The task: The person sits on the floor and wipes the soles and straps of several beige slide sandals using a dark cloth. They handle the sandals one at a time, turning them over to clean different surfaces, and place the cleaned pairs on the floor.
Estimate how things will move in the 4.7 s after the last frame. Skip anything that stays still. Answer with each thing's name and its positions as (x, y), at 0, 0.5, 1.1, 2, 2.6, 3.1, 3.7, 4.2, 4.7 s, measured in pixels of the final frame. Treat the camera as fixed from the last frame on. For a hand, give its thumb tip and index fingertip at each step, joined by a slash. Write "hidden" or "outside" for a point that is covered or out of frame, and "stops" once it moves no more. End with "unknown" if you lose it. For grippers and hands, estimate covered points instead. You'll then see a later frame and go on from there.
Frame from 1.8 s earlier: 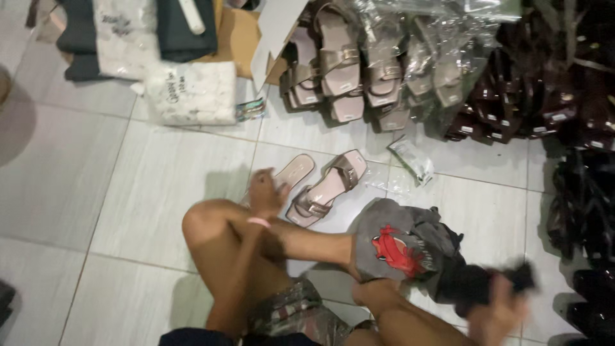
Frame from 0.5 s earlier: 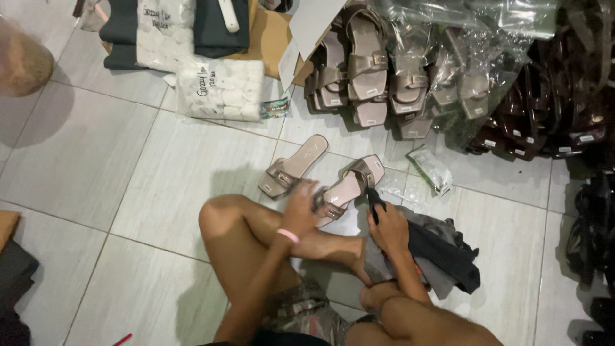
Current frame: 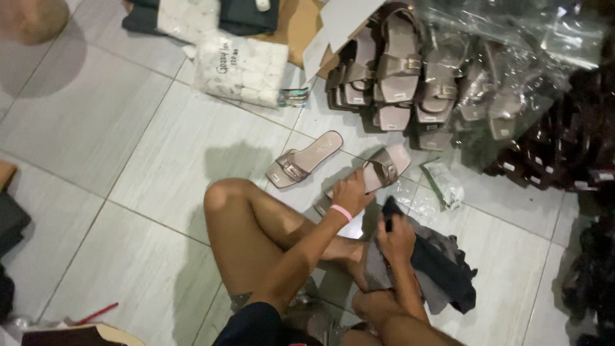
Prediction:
beige buckled slide sandal: (373, 177) (393, 211) (426, 209) (389, 221) (387, 223) (400, 197) (581, 324) (575, 339) (527, 236)
beige buckled slide sandal: (336, 198) (344, 221) (355, 172) (362, 248) (352, 262) (359, 224) stops
dark gray cloth with red print: (426, 257) (425, 264) (424, 262) (435, 261) (449, 261) (455, 283) outside outside hidden
left hand: (373, 195)/(359, 172) (376, 234)/(376, 202) (357, 181)/(339, 157) (364, 265)/(348, 209) (377, 230)/(379, 228) (385, 205)/(393, 203) (538, 338)/(555, 293) outside/(545, 300) (488, 274)/(484, 217)
right hand: (381, 217)/(389, 214) (395, 219)/(426, 215) (433, 214)/(461, 218) (394, 225)/(414, 216) (413, 250)/(411, 244) outside/(528, 342) outside outside unknown

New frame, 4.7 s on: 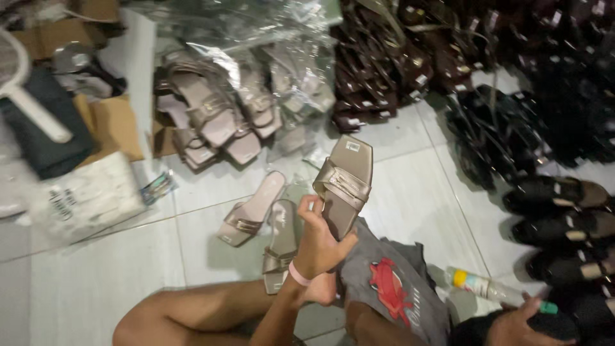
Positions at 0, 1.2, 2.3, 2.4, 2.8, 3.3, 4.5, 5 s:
beige buckled slide sandal: (342, 190) (340, 215) (350, 223) (344, 220) (347, 220) (348, 223) (340, 220) (345, 229)
dark gray cloth with red print: hidden (399, 275) (391, 266) (392, 266) (389, 265) stops
left hand: (356, 230)/(321, 191) (350, 247)/(345, 226) (350, 274)/(350, 248) (343, 270)/(345, 245) (344, 277)/(346, 247) (343, 277)/(349, 249) (338, 274)/(347, 247) (341, 282)/(346, 259)

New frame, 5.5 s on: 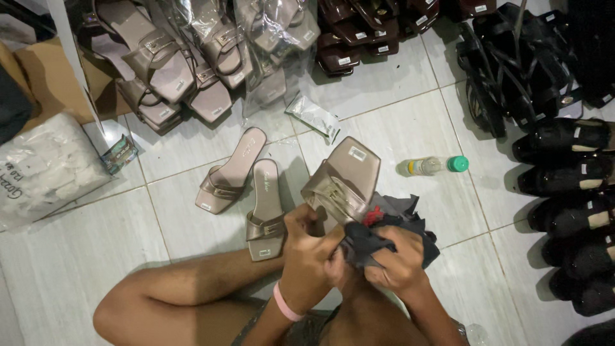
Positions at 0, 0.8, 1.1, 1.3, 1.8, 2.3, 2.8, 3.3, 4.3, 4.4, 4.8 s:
beige buckled slide sandal: (341, 188) (344, 187) (341, 192) (345, 185) (342, 181) (355, 185) (355, 195) (347, 193) (346, 184) (350, 185) (344, 201)
dark gray cloth with red print: (393, 235) (398, 233) (397, 237) (395, 230) (396, 225) (404, 226) (404, 225) (391, 226) (382, 224) (385, 226) (394, 225)
left hand: (337, 250)/(347, 225) (341, 248)/(351, 220) (341, 250)/(346, 224) (343, 247)/(345, 218) (345, 244)/(342, 214) (359, 240)/(359, 212) (336, 213)/(324, 180) (305, 205)/(323, 179) (338, 237)/(331, 187) (350, 247)/(336, 190) (339, 233)/(328, 193)
right hand: (365, 252)/(373, 249) (368, 251)/(374, 250) (360, 251)/(368, 244) (365, 244)/(368, 239) (360, 238)/(366, 231) (364, 213)/(372, 211) (379, 198)/(381, 199) (360, 231)/(356, 222) (375, 220)/(384, 216) (378, 206)/(389, 203) (401, 190)/(406, 181)

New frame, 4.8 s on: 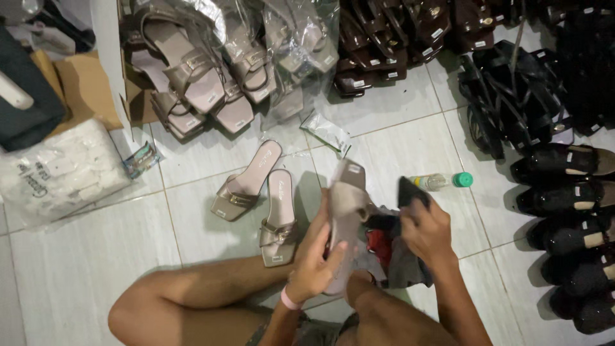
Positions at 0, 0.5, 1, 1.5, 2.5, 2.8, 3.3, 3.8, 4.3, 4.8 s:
beige buckled slide sandal: (345, 219) (345, 227) (351, 227) (354, 244) (331, 212) (339, 207) (375, 153) stops
beige buckled slide sandal: (279, 218) (279, 218) (279, 218) (279, 218) (279, 218) (279, 218) (279, 218) (270, 223) (239, 241) (239, 243)
small clear bottle with green cap: (441, 181) (441, 181) (441, 181) (441, 181) (441, 181) (441, 181) (441, 181) (423, 190) (420, 192) (435, 201)
left hand: (343, 247)/(334, 208) (337, 252)/(337, 217) (333, 258)/(328, 209) (338, 254)/(335, 229) (331, 245)/(318, 210) (339, 237)/(324, 205) (336, 203)/(329, 187) (284, 256)/(269, 232) (228, 263)/(214, 233) (230, 259)/(225, 247)
right hand: (402, 210)/(407, 201) (390, 225)/(400, 232) (382, 255)/(393, 233) (378, 224)/(401, 230) (362, 257)/(365, 245) (399, 245)/(401, 237) (469, 224)/(475, 229) (446, 190)/(466, 188) (446, 193)/(470, 189) (475, 196)/(477, 195)

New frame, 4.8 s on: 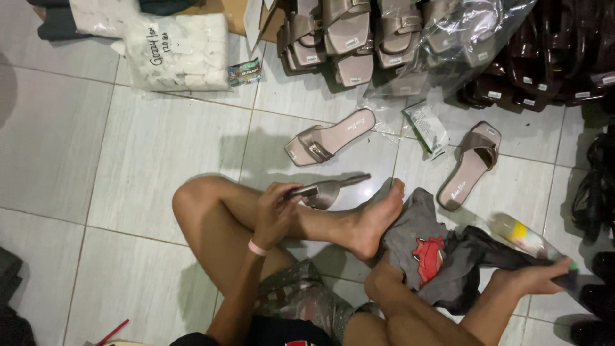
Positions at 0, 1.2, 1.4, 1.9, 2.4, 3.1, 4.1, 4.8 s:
beige buckled slide sandal: (325, 190) (353, 225) (354, 230) (383, 240) (389, 243) (383, 248) (410, 258) (418, 229)
dark gray cloth with red print: (449, 258) (447, 258) (448, 257) (433, 245) (436, 242) (432, 243) (448, 248) (451, 245)
small clear bottle with green cap: (533, 244) (522, 238) (529, 243) stops
left hand: (296, 199)/(296, 186) (348, 183)/(363, 193) (345, 178)/(355, 184) (371, 176)/(387, 187) (384, 181)/(406, 191) (387, 178)/(410, 186) (394, 193)/(421, 186) (388, 205)/(396, 174)
right hand: (567, 259)/(567, 257) (542, 252)/(576, 266) (550, 258)/(563, 261) (422, 266)/(437, 261) (411, 262)/(411, 252) (406, 252)/(416, 244) (417, 264)/(436, 264) (410, 255)/(423, 250)

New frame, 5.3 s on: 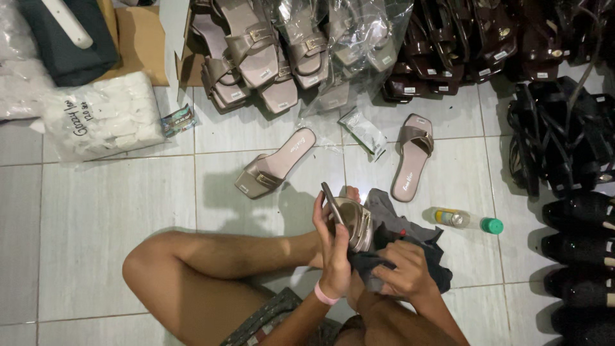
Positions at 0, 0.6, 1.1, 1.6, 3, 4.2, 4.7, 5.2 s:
beige buckled slide sandal: (348, 231) (349, 236) (351, 239) (359, 250) (350, 261) (353, 244) (347, 226) (357, 211)
left hand: (338, 224)/(323, 191) (334, 249)/(340, 207) (343, 251)/(343, 210) (356, 267)/(360, 224) (310, 212)/(354, 203) (319, 206)/(349, 204) (318, 190)/(340, 184) (356, 192)/(342, 173)
right hand: (369, 282)/(379, 267) (377, 268)/(387, 259) (380, 260)/(386, 248) (377, 259)/(387, 258) (379, 234)/(383, 220) (370, 261)/(373, 250) (355, 265)/(351, 252) (410, 273)/(410, 266)

